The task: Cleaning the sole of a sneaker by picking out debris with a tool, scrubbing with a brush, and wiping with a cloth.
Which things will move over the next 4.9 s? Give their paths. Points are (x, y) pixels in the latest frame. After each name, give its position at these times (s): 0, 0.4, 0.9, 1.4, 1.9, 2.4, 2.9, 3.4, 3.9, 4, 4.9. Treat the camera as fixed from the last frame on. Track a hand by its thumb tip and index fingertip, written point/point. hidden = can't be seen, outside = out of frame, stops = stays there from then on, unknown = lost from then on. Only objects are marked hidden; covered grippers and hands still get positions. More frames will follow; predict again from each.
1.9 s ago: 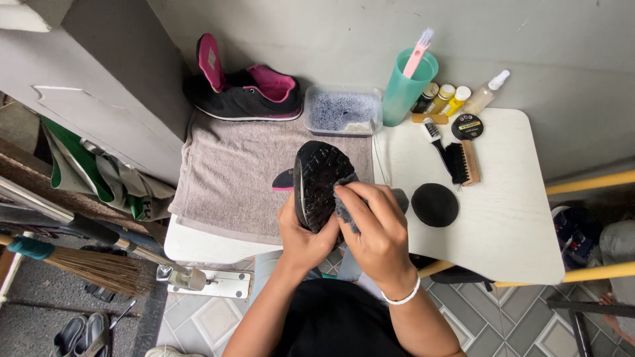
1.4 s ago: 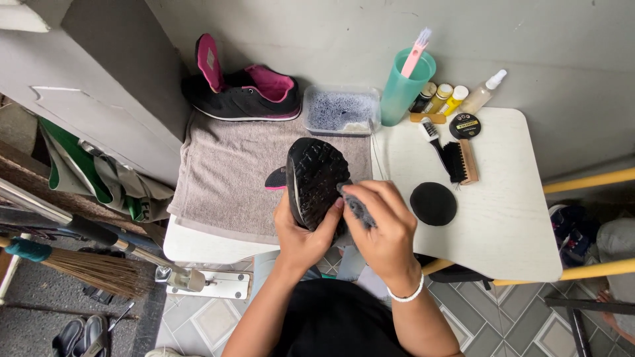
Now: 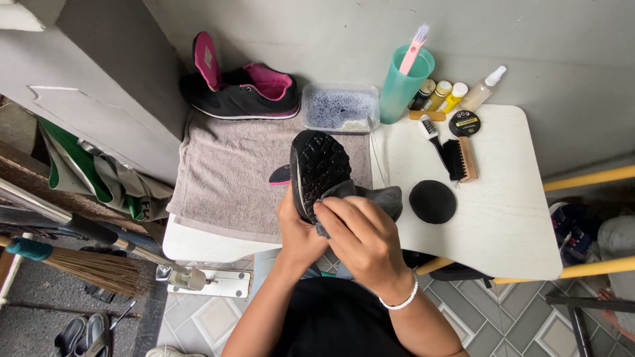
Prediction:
black and pink sneaker: (317, 177) (316, 177) (323, 179) (325, 179) (325, 174) (323, 178) (329, 177) (328, 177) (334, 176) (331, 180) (330, 184)
gray cloth: (359, 196) (353, 190) (345, 196) (351, 199) (351, 199) (371, 212) (348, 204) (348, 202) (353, 205) (355, 210) (367, 199)
left hand: (330, 202)/(321, 192) (329, 202)/(318, 191) (337, 201)/(328, 189) (339, 200)/(330, 185) (338, 201)/(326, 187) (339, 197)/(327, 174) (342, 206)/(329, 177) (342, 206)/(330, 176) (345, 207)/(332, 173) (343, 207)/(331, 173) (346, 207)/(337, 188)
right hand: (329, 212)/(315, 208) (326, 202)/(316, 197) (338, 195)/(337, 185) (348, 184)/(344, 181) (326, 213)/(323, 209) (360, 192)/(361, 192) (339, 200)/(329, 205) (337, 196)/(332, 201) (339, 192)/(332, 199) (345, 186)/(340, 192) (364, 174)/(357, 176)

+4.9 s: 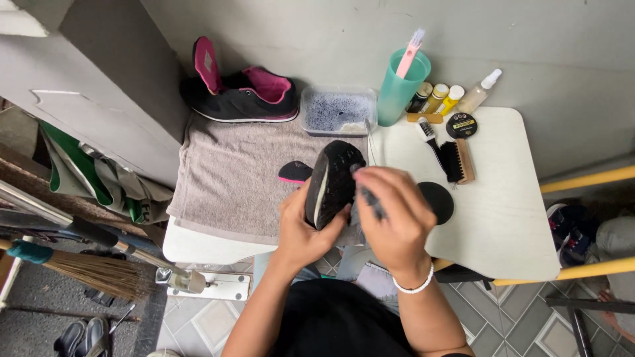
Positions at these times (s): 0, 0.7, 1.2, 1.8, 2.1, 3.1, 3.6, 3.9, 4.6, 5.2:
gray cloth: (365, 200) (361, 203) (370, 194) (384, 191) (385, 198) (374, 186) (362, 196) (363, 178) (363, 174) (364, 188)
right hand: (362, 175)/(356, 177) (353, 181)/(347, 184) (361, 173)/(357, 169) (374, 166)/(371, 163) (395, 157)/(387, 157) (367, 184)/(358, 193) (355, 191)/(347, 188) (357, 163)/(349, 162) (353, 182)/(347, 180) (354, 176)/(350, 176)

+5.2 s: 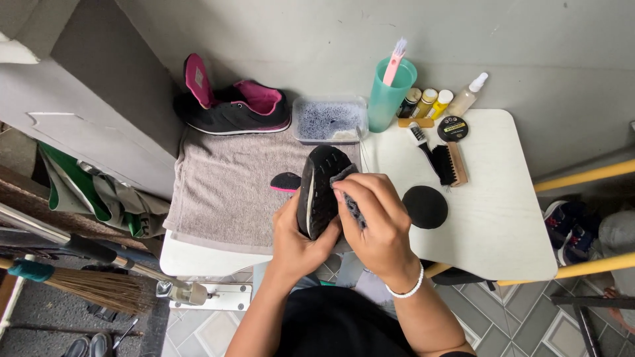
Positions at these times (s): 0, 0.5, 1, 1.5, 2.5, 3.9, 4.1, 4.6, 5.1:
black and pink sneaker: (319, 192) (312, 189) (317, 192) (315, 193) (317, 200) (310, 202) (311, 201) (311, 188) (314, 194)
gray cloth: (349, 196) (339, 181) (345, 194) (340, 196) (342, 187) (340, 189) (342, 205) (352, 192) (342, 194)
right hand: (339, 185)/(335, 185) (323, 191)/(319, 193) (332, 200)/(331, 198) (332, 189)/(326, 190) (344, 180)/(331, 177) (343, 191)/(330, 184) (337, 193)/(330, 192) (322, 218)/(313, 215) (337, 198)/(327, 193)

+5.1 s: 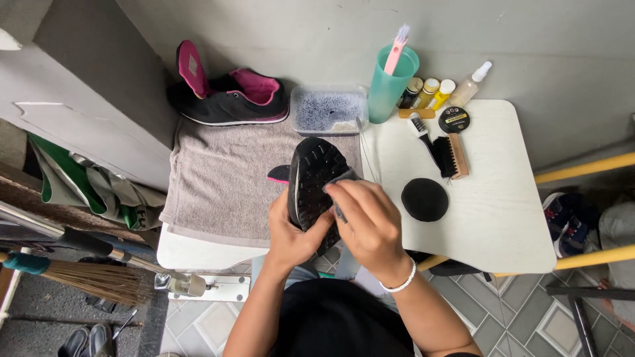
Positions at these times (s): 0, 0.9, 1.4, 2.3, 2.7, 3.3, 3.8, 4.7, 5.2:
black and pink sneaker: (314, 187) (314, 190) (310, 186) (314, 197) (309, 199) (320, 215) (326, 214) (310, 201) (311, 192)
gray cloth: (342, 188) (343, 198) (342, 186) (364, 198) (364, 185) (353, 189) (373, 205) (350, 181) (339, 188)
left hand: (326, 210)/(320, 198) (331, 213)/(324, 197) (327, 211)/(316, 202) (325, 215)/(316, 209) (328, 223)/(318, 217) (337, 233)/(329, 195) (337, 234)/(327, 200) (334, 225)/(323, 210) (328, 209)/(316, 187)
right hand: (338, 193)/(327, 187) (339, 196)/(334, 189) (328, 202)/(314, 200) (372, 167)/(363, 164) (340, 207)/(325, 201) (341, 204)/(341, 202) (390, 199)/(386, 190) (331, 192)/(326, 180) (339, 183)/(331, 176)

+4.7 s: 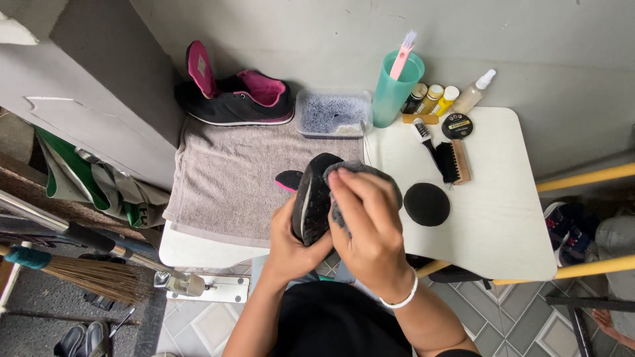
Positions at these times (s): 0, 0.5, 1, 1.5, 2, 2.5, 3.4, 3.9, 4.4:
black and pink sneaker: (314, 200) (315, 192) (305, 180) (307, 192) (313, 195) (314, 198) (316, 199) (310, 196) (308, 197)
gray cloth: (355, 180) (344, 187) (355, 178) (338, 184) (350, 191) (358, 196) (356, 203) (350, 174) (353, 166)
left hand: (337, 225)/(326, 209) (332, 209)/(320, 187) (328, 208)/(315, 186) (325, 206)/(313, 186) (328, 209)/(316, 187) (325, 214)/(315, 192) (330, 216)/(321, 195) (330, 216)/(321, 197) (331, 218)/(320, 201)
right hand: (336, 190)/(332, 179) (344, 182)/(336, 175) (314, 197)/(303, 193) (335, 181)/(327, 177) (348, 177)/(342, 171) (353, 180)/(345, 176) (344, 191)/(336, 188) (326, 194)/(318, 193) (329, 188)/(311, 193)

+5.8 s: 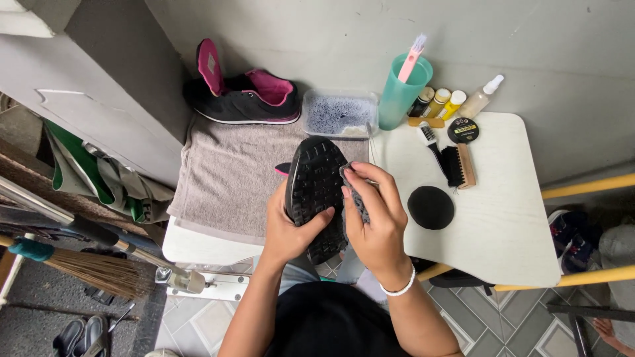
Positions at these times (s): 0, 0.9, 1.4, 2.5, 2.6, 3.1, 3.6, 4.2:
black and pink sneaker: (316, 192) (321, 192) (322, 189) (319, 184) (317, 178) (315, 177) (304, 195) (198, 229)
gray cloth: (354, 192) (358, 185) (346, 197) (340, 187) (350, 182) (351, 185) (387, 191) (258, 188)
left hand: (327, 210)/(320, 187) (331, 208)/(324, 186) (337, 211)/(333, 191) (332, 205)/(325, 183) (329, 202)/(323, 189) (333, 201)/(321, 189) (316, 210)/(303, 188) (207, 253)/(180, 214)
right hand: (348, 184)/(346, 172) (352, 170)/(348, 165) (341, 187)/(340, 185) (330, 185)/(325, 182) (316, 198)/(311, 197) (321, 209)/(309, 207) (417, 156)/(408, 157) (274, 143)/(271, 133)

